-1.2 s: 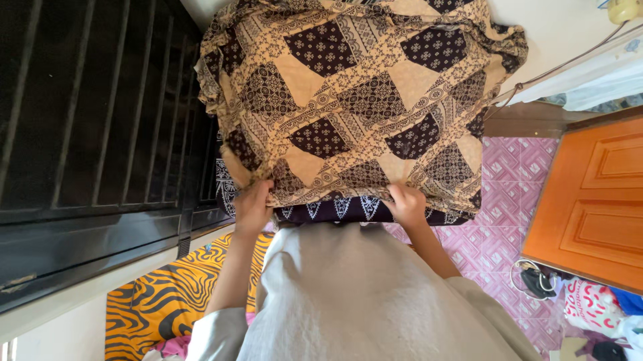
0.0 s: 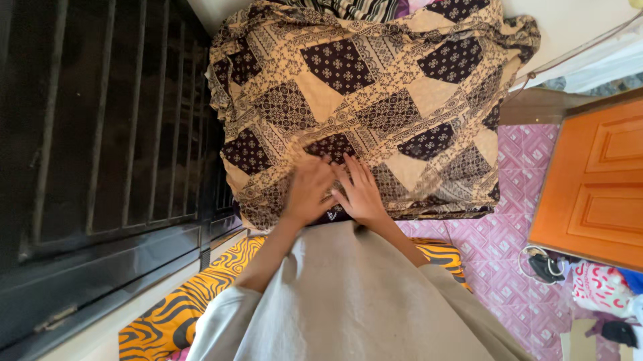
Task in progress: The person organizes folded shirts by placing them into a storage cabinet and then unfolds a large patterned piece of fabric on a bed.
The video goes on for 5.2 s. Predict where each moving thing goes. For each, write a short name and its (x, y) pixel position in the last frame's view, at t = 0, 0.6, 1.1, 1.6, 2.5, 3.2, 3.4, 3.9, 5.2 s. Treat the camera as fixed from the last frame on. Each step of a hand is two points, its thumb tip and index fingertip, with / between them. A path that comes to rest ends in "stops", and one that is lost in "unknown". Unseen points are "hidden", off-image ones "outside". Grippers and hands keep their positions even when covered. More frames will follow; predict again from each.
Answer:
tan and black patterned fabric: (362, 110) (357, 115) (346, 118) (342, 119) (321, 118) (310, 126) (311, 126) (320, 126) (335, 123)
left hand: (334, 196)/(337, 172) (291, 185)/(277, 157) (342, 214)/(345, 207) (340, 205)/(334, 204) (299, 214)/(299, 204) (329, 211)/(333, 208) (331, 218)/(333, 213) (321, 225)/(329, 215) (270, 215)/(275, 210)
right hand: (334, 190)/(340, 163) (488, 187)/(493, 183) (348, 222)/(356, 205) (450, 206)/(449, 198) (476, 197)/(479, 195) (397, 197)/(406, 195) (422, 195)/(416, 183) (482, 185)/(484, 176) (499, 204)/(508, 185)

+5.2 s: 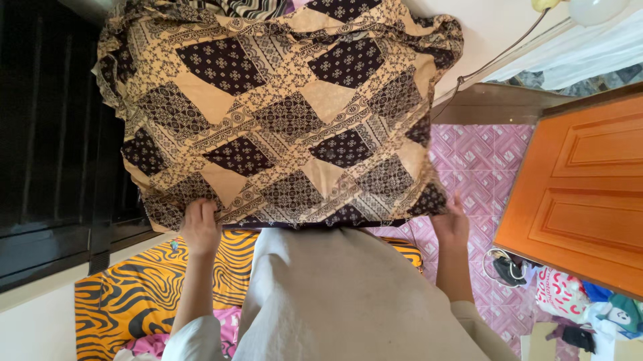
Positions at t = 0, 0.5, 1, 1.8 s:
tan and black patterned fabric: (278, 115) (282, 115) (290, 118) (301, 123)
left hand: (210, 210)/(213, 205) (179, 217)/(181, 217) (231, 218)/(213, 210) (206, 187)/(180, 170)
right hand: (446, 201)/(457, 181) (449, 202)/(456, 188) (425, 179)/(441, 166) (412, 170)/(432, 152)

